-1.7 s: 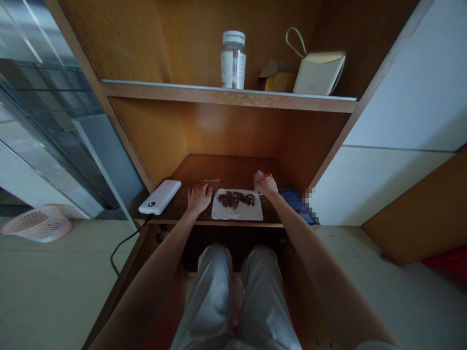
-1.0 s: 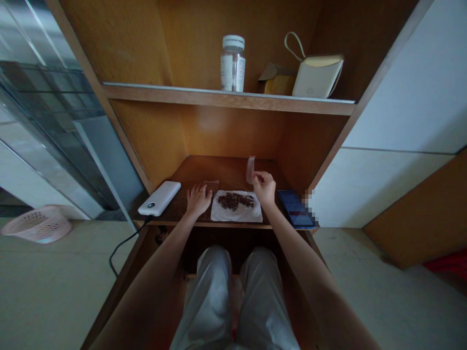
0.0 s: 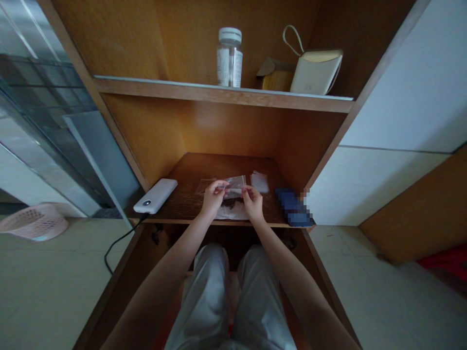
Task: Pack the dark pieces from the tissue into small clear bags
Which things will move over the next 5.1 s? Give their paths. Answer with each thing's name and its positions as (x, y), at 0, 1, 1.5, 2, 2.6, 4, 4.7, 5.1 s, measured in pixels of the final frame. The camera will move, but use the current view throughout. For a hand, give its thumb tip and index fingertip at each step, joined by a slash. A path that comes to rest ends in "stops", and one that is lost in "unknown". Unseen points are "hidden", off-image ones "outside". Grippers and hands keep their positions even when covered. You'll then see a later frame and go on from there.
small clear plastic bag: (234, 187) (231, 185) (232, 187) (234, 187) (233, 188) (213, 187) (207, 193) (207, 196)
left hand: (226, 189)/(228, 184) (232, 186)/(235, 189) (233, 191)/(234, 193) (235, 193)/(235, 196) (236, 194)/(235, 197) (221, 195)/(218, 182) (214, 200)/(213, 188) (214, 201)/(213, 187)
right hand: (243, 189)/(240, 188) (235, 194)/(232, 186) (238, 193)/(233, 193) (244, 192)/(243, 194) (234, 196)/(231, 189) (238, 192)/(234, 189) (227, 200)/(223, 202) (221, 199)/(221, 202)

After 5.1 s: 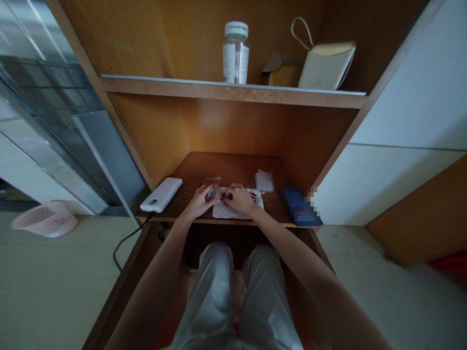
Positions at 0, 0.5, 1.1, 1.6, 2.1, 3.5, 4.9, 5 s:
right hand: (226, 198)/(226, 200) (224, 191)/(226, 194) (224, 183)/(223, 187) (225, 206)/(225, 205) (224, 186)/(224, 187) (225, 189)/(225, 189) (230, 200)/(230, 202) (230, 201)/(230, 202)

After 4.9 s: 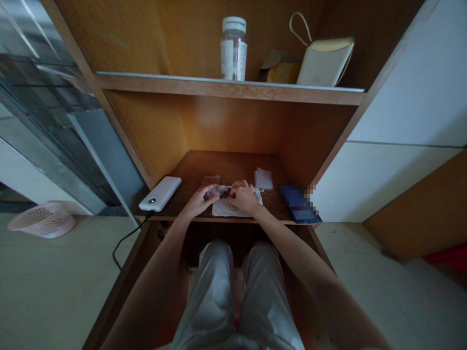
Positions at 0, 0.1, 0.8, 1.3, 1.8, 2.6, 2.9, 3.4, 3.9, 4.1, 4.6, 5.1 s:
small clear plastic bag: (212, 193) (213, 193) (212, 193) (213, 193) (213, 193) (213, 193) (212, 193) (212, 191) (227, 185) (231, 191) (228, 199) (229, 201)
left hand: (218, 197)/(218, 186) (219, 197)/(218, 186) (219, 197)/(218, 188) (219, 197)/(219, 186) (219, 197)/(219, 187) (219, 197)/(219, 186) (219, 197)/(218, 188) (219, 194)/(218, 186) (232, 191)/(230, 183) (231, 188)/(230, 184) (223, 189)/(226, 186) (228, 193)/(226, 191)
right hand: (230, 198)/(230, 200) (229, 199)/(230, 200) (220, 186)/(222, 189) (227, 188)/(228, 191) (239, 200)/(237, 202) (231, 192)/(231, 193) (220, 190)/(219, 191) (218, 193)/(218, 194) (239, 185)/(240, 186) (241, 186)/(242, 188) (238, 191)/(239, 193) (237, 192)/(238, 194)

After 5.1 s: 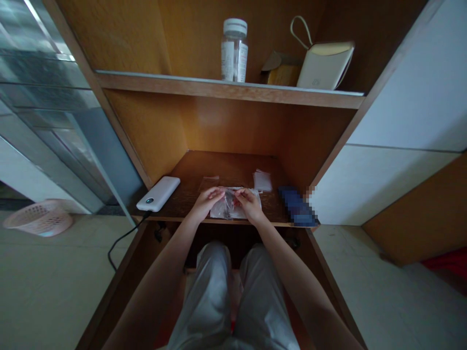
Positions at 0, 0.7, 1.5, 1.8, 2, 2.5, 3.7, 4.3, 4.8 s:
right hand: (236, 193)/(237, 196) (237, 186)/(238, 188) (229, 194)/(230, 198) (228, 197)/(228, 200) (231, 193)/(229, 199) (230, 193)/(229, 198) stops

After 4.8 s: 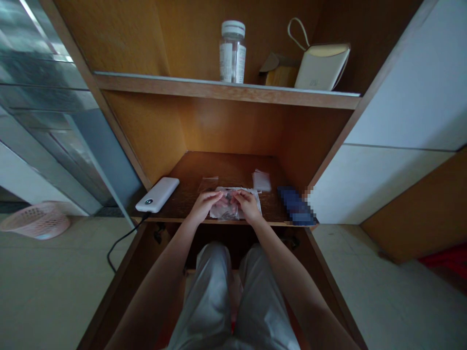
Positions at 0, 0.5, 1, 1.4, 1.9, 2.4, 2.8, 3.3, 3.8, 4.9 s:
small clear plastic bag: (228, 204) (228, 205) (228, 204) (228, 205) (228, 209) (229, 212) (228, 214) (228, 214) (228, 212) (229, 204)
right hand: (233, 192)/(233, 198) (234, 192)/(234, 199) (233, 192)/(232, 199) (234, 192)/(233, 198) (232, 193)/(230, 198) (229, 198)/(229, 200) (227, 200)/(228, 201) (227, 200)/(228, 202) (228, 198)/(228, 200) (235, 192)/(235, 196)

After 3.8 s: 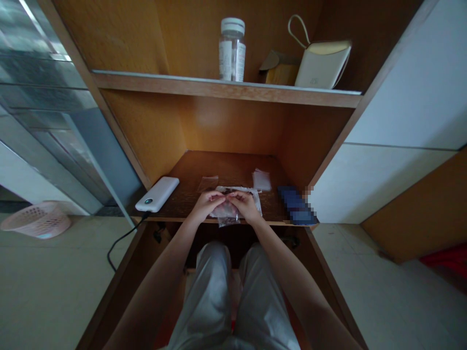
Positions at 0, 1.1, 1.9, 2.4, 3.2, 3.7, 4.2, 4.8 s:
small clear plastic bag: (228, 211) (229, 204) (230, 203) (229, 194) (210, 181) stops
left hand: (226, 198)/(226, 199) (225, 195)/(226, 199) (225, 193)/(226, 197) (224, 188)/(225, 191) (206, 177)/(207, 179) (203, 179)/(207, 177) unknown
right hand: (228, 197)/(228, 199) (235, 192)/(235, 196) (236, 191)/(234, 194) (240, 189)/(235, 188) stops

